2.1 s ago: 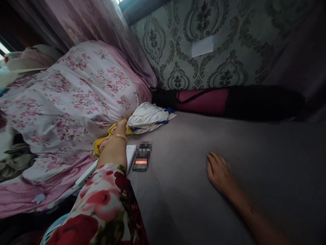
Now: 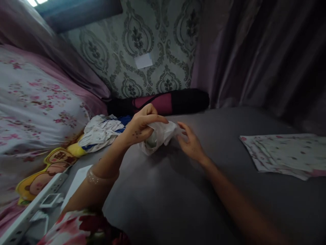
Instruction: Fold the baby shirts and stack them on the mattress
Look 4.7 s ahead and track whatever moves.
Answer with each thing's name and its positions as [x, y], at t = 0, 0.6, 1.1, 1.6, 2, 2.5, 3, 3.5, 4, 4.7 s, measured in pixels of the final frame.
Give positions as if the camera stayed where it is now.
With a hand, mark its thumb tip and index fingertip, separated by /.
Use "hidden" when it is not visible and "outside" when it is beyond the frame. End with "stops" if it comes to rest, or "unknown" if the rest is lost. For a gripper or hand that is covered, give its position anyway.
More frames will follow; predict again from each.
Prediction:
white baby shirt with bear print: [159, 136] [176, 143] [186, 155] [185, 153] [184, 153] [189, 145] [206, 139] [191, 140] [186, 154] [187, 155]
left hand: [156, 123]/[168, 123] [168, 127]/[164, 131] [183, 139]/[182, 143] [184, 137]/[187, 138] [184, 135]/[183, 136] [174, 135]/[171, 132] [186, 155]/[184, 144] [157, 130]/[162, 126] [160, 150]/[164, 147] [178, 145]/[180, 146]
right hand: [179, 135]/[177, 123] [199, 123]/[195, 128] [205, 147]/[204, 150] [193, 137]/[188, 135] [186, 137]/[184, 136] [201, 130]/[201, 131] [214, 122]/[216, 124] [217, 125]/[217, 127] [206, 141]/[204, 142] [207, 143]/[203, 143]

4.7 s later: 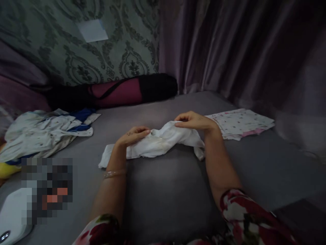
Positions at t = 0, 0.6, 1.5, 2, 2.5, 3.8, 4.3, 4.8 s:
white baby shirt with bear print: [160, 141] [155, 143] [129, 103] [135, 103] [128, 100] [159, 139] [143, 137] hidden
left hand: [150, 132]/[153, 133] [139, 132]/[136, 131] [105, 86]/[102, 88] [94, 69]/[93, 75] [88, 61]/[89, 62] [89, 95]/[100, 99] [98, 106]/[97, 108] unknown
right hand: [176, 126]/[173, 126] [177, 127]/[174, 127] [159, 88]/[159, 92] [159, 75]/[159, 82] [156, 58]/[157, 69] [178, 81]/[177, 87] [182, 111]/[185, 118] unknown

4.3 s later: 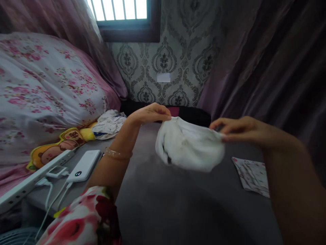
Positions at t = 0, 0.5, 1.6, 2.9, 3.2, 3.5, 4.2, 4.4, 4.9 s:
white baby shirt with bear print: [190, 145] hidden [194, 135] [177, 171] [176, 168] [176, 169] [175, 164] [175, 164] [175, 161]

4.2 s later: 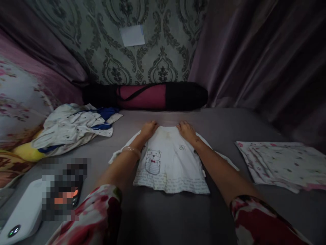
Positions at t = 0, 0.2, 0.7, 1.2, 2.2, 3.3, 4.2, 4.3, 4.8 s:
left hand: [159, 125]/[157, 125] [160, 130]/[157, 127] [165, 140]/[161, 130] [165, 138]/[163, 133] [193, 139]/[191, 134] [193, 130]/[193, 131] [194, 129]/[190, 129] [193, 128]/[189, 129] [176, 128]/[175, 127]
right hand: [178, 125]/[179, 126] [175, 132]/[178, 127] [170, 139]/[175, 131] [211, 143]/[213, 144] [240, 160]/[230, 156] [234, 142]/[232, 142] [194, 140]/[195, 134] [200, 139]/[200, 134] [210, 140]/[212, 135]

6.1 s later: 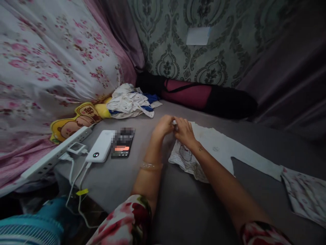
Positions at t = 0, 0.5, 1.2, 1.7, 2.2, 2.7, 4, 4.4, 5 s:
left hand: [171, 126]/[174, 124] [160, 107]/[169, 118] unknown
right hand: [175, 128]/[173, 120] [177, 119]/[176, 117] [177, 124]/[179, 120] [174, 125]/[178, 120] [178, 128]/[179, 121] [176, 125]/[178, 120] [238, 167]/[234, 170] [232, 194]/[228, 179] [235, 192]/[231, 178]

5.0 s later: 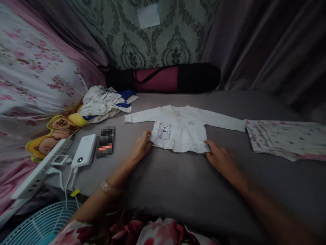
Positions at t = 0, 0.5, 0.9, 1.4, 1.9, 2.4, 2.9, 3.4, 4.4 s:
left hand: [151, 141]/[151, 135] [146, 143]/[149, 140] [163, 150]/[169, 142] [176, 151]/[173, 149] [180, 149]/[178, 149] [152, 131]/[151, 134] [150, 136]/[148, 138] [152, 119]/[154, 119] [149, 116]/[152, 116]
right hand: [209, 151]/[205, 142] [214, 152]/[207, 146] [192, 153]/[185, 146] [182, 143]/[182, 145] [182, 139]/[181, 143] [171, 132]/[168, 134] [156, 128]/[160, 120] [155, 129]/[159, 120] [155, 130]/[156, 121]

